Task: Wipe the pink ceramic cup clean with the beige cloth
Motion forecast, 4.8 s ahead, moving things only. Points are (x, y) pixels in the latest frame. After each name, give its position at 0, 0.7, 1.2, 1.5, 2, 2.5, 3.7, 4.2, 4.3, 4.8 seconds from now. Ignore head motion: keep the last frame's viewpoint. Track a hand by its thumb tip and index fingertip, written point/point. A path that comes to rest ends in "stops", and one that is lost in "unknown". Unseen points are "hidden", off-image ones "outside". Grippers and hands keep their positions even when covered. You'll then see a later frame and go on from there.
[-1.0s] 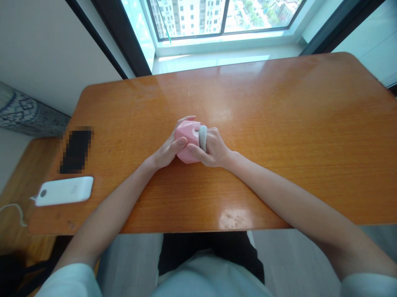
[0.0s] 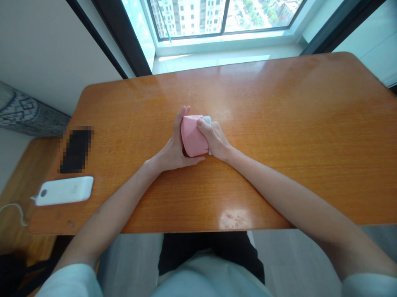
beige cloth: (207, 124) (208, 125) (206, 135) (203, 137) (202, 137) (207, 130) (207, 138) (211, 132) (211, 132) (211, 136)
left hand: (205, 163)/(186, 109) (204, 157)/(193, 123) (201, 162)/(190, 121) (196, 163)/(196, 122) (185, 154)/(192, 115) (204, 162)/(189, 120) (189, 153)/(196, 123) (202, 163)/(190, 124) (200, 163)/(186, 126) (203, 165)/(191, 118)
right hand: (196, 117)/(198, 135) (193, 125)/(193, 137) (186, 150)/(193, 144) (184, 159)/(194, 148) (179, 155)/(194, 148) (190, 141)/(191, 139) (185, 158)/(197, 150) (193, 146)/(193, 141) (193, 146)/(192, 138) (193, 156)/(194, 144)

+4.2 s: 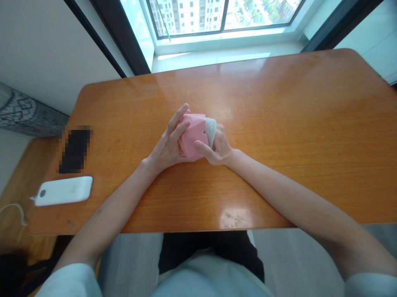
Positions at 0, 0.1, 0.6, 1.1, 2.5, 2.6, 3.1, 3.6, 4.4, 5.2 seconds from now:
beige cloth: (211, 130) (211, 131) (210, 135) (209, 139) (216, 132) (216, 133) (208, 146) (217, 126) (210, 141) (211, 142)
left hand: (201, 162)/(189, 122) (200, 162)/(185, 125) (203, 164)/(190, 117) (186, 165)/(188, 110) (201, 162)/(193, 124) (200, 158)/(192, 124) (189, 169)/(201, 131) (205, 162)/(190, 112) (197, 169)/(202, 124) (199, 173)/(194, 119)
right hand: (193, 145)/(193, 140) (193, 145)/(191, 137) (192, 156)/(193, 143) (190, 156)/(198, 150) (199, 148)/(195, 141) (199, 147)/(196, 143) (186, 168)/(195, 153) (201, 136)/(190, 127) (193, 160)/(199, 151) (192, 166)/(195, 150)

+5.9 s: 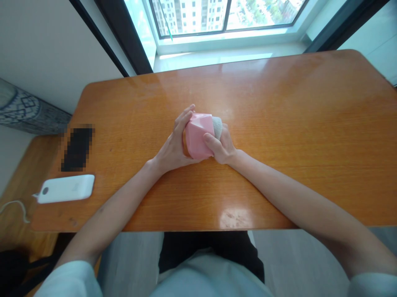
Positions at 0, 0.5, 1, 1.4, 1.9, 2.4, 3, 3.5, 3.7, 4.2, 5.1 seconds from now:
pink ceramic cup: (200, 136) (189, 145) (198, 137) (198, 140) (192, 143) (195, 143) (193, 142) (193, 146) (191, 143) (190, 143) (186, 138)
beige cloth: (217, 127) (206, 149) (216, 132) (213, 129) (209, 144) (213, 140) (213, 144) (212, 148) (209, 147) (206, 147) (202, 141)
left hand: (205, 167)/(189, 116) (193, 172)/(199, 127) (203, 175)/(189, 117) (204, 169)/(197, 123) (182, 155)/(199, 118) (201, 173)/(194, 124) (189, 181)/(188, 115) unknown
right hand: (203, 137)/(195, 136) (190, 176)/(192, 153) (198, 146)/(193, 140) (198, 138)/(199, 142) (191, 162)/(198, 153) (199, 162)/(195, 148) (194, 165)/(194, 147) (194, 177)/(191, 149) (191, 177)/(192, 151) (187, 166)/(197, 153) (199, 152)/(196, 153)

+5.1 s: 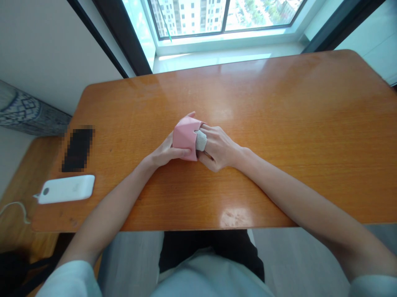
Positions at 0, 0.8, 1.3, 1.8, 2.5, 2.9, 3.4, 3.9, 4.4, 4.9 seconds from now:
pink ceramic cup: (185, 138) (183, 133) (202, 151) (209, 153) (205, 153) (201, 153) (200, 153) (209, 149) (205, 149) (205, 147)
beige cloth: (201, 141) (200, 140) (222, 145) (226, 133) (221, 144) (218, 148) (217, 151) (223, 135) (220, 139) (221, 137)
left hand: (187, 158)/(191, 114) (184, 141)/(194, 118) (207, 185)/(197, 126) (210, 169)/(218, 157) (210, 182)/(205, 135) (206, 173)/(204, 136) (191, 159)/(206, 130) (206, 169)/(209, 137) (210, 175)/(203, 132) (201, 169)/(203, 124)
right hand: (199, 152)/(195, 153) (194, 160)/(185, 145) (208, 151)/(203, 155) (219, 128)/(211, 146) (207, 156)/(199, 155) (196, 173)/(200, 169) (192, 167)/(205, 169) (206, 139)/(201, 147) (202, 155)/(204, 157) (201, 144)/(207, 156)

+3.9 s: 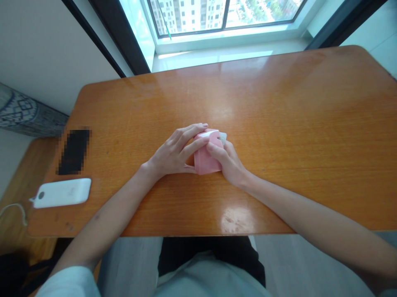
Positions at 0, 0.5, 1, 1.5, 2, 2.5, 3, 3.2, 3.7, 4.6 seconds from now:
pink ceramic cup: (208, 153) (203, 153) (203, 151) (205, 150) (202, 147) (205, 150) (202, 148) (202, 148) (203, 152) (196, 151)
beige cloth: (223, 138) (219, 142) (220, 140) (218, 139) (216, 138) (219, 135) (217, 137) (217, 136) (218, 139) (212, 154)
left hand: (205, 172)/(208, 140) (209, 179)/(201, 135) (199, 175)/(202, 126) (206, 171)/(206, 133) (209, 165)/(198, 131) (206, 174)/(207, 138) (211, 170)/(200, 130) (210, 173)/(200, 125) (208, 176)/(204, 133) (199, 178)/(204, 131)
right hand: (204, 143)/(199, 150) (200, 160)/(202, 161) (199, 149)/(206, 160) (214, 125)/(196, 143) (196, 153)/(202, 157) (214, 134)/(197, 150) (203, 154)/(197, 155) (208, 142)/(199, 156) (203, 159)/(195, 148) (201, 181)/(200, 167)

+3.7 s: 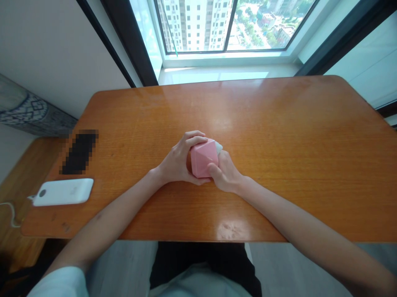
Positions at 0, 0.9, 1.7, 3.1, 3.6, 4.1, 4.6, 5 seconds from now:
pink ceramic cup: (204, 158) (198, 158) (197, 157) (197, 153) (200, 143) (201, 139) stops
beige cloth: (218, 148) (213, 161) (248, 113) (205, 140) (215, 132) stops
left hand: (208, 182)/(206, 141) (200, 182)/(206, 140) (190, 162)/(202, 141) (211, 160)/(202, 141) (209, 155)/(200, 130) (211, 147)/(205, 126) (210, 147)/(202, 130) (209, 147)/(201, 131)
right hand: (204, 165)/(197, 155) (202, 185)/(200, 172) (237, 135)/(231, 127) (201, 154)/(193, 134) (214, 143)/(207, 119) (212, 141)/(205, 117) (216, 138)/(208, 116) (214, 140)/(204, 119)

